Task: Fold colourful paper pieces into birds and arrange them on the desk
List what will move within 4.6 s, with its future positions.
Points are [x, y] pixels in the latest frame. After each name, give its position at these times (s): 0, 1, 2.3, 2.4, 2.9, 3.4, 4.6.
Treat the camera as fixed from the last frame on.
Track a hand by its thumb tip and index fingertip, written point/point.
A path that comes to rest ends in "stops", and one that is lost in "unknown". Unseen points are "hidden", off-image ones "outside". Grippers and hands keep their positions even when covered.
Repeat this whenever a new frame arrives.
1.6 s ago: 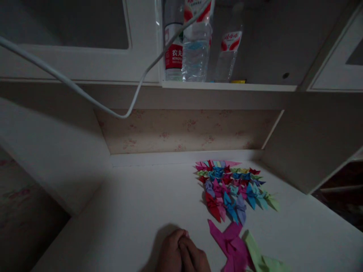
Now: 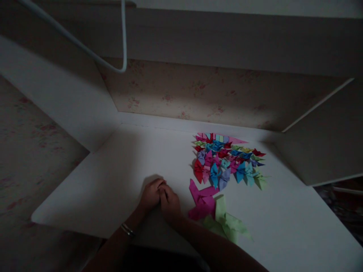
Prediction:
left hand: [164, 187]/[168, 188] [163, 188]/[168, 187] [166, 193]/[168, 198] [166, 193]/[167, 198] [165, 193]/[167, 198] [161, 193]/[167, 195] [162, 193]/[169, 190]
right hand: [163, 190]/[157, 190] [162, 191]/[156, 192] [163, 191]/[158, 197] [163, 192]/[158, 197] [162, 193]/[157, 197] stops

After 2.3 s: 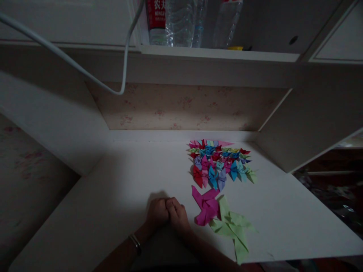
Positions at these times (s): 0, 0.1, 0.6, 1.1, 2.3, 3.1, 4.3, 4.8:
magenta paper pinwheel: [206, 205] [206, 205] [206, 205] [206, 205] [206, 205] [206, 205] [166, 186] [125, 161]
light green paper pinwheel: [231, 226] [231, 226] [231, 226] [231, 226] [231, 226] [231, 226] [178, 205] [138, 164]
bunch of red, pink, blue and lilac paper birds: [209, 177] [209, 177] [209, 177] [209, 177] [209, 177] [209, 177] [209, 177] [193, 168]
left hand: [171, 203]/[172, 208] [171, 203]/[172, 209] [169, 204]/[172, 209] [166, 204]/[172, 205] [166, 204]/[172, 200] [169, 205]/[172, 208] [170, 208]/[174, 200] [133, 170]/[134, 165]
right hand: [168, 201]/[164, 209] [169, 201]/[164, 208] [168, 203]/[163, 208] [165, 206]/[161, 211] [165, 206]/[161, 210] [178, 214]/[174, 211] [206, 193]/[205, 187] unknown

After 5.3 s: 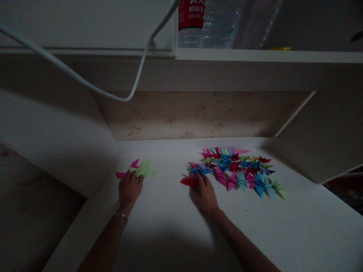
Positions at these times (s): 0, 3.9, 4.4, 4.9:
magenta paper pinwheel: [128, 171] [121, 175] stops
light green paper pinwheel: [143, 170] [131, 164] stops
bunch of blue and red paper birds: [233, 162] [234, 162] [193, 162] [145, 162]
right hand: [195, 187]/[197, 174] [240, 156]/[239, 156] unknown

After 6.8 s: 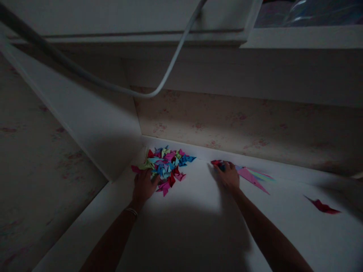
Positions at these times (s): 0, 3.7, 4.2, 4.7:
bunch of pastel paper planes: [252, 178] [253, 185] hidden hidden

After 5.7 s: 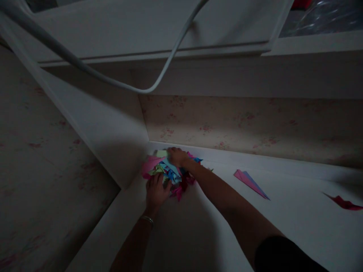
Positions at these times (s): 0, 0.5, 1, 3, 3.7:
bunch of pastel paper planes: [159, 162] [170, 169] stops
pink and lilac paper planes: [248, 182] [248, 182] [246, 180] [170, 167] [170, 167]
dark red paper bird: [345, 203] [345, 203] [345, 203] hidden [195, 162]
left hand: [170, 181]/[166, 175] [167, 180]/[165, 174] [169, 181]/[167, 176] [168, 186]/[168, 181] [172, 256]/[174, 251]
right hand: [169, 161]/[167, 152] [196, 166]/[192, 160] [252, 191]/[246, 182] unknown

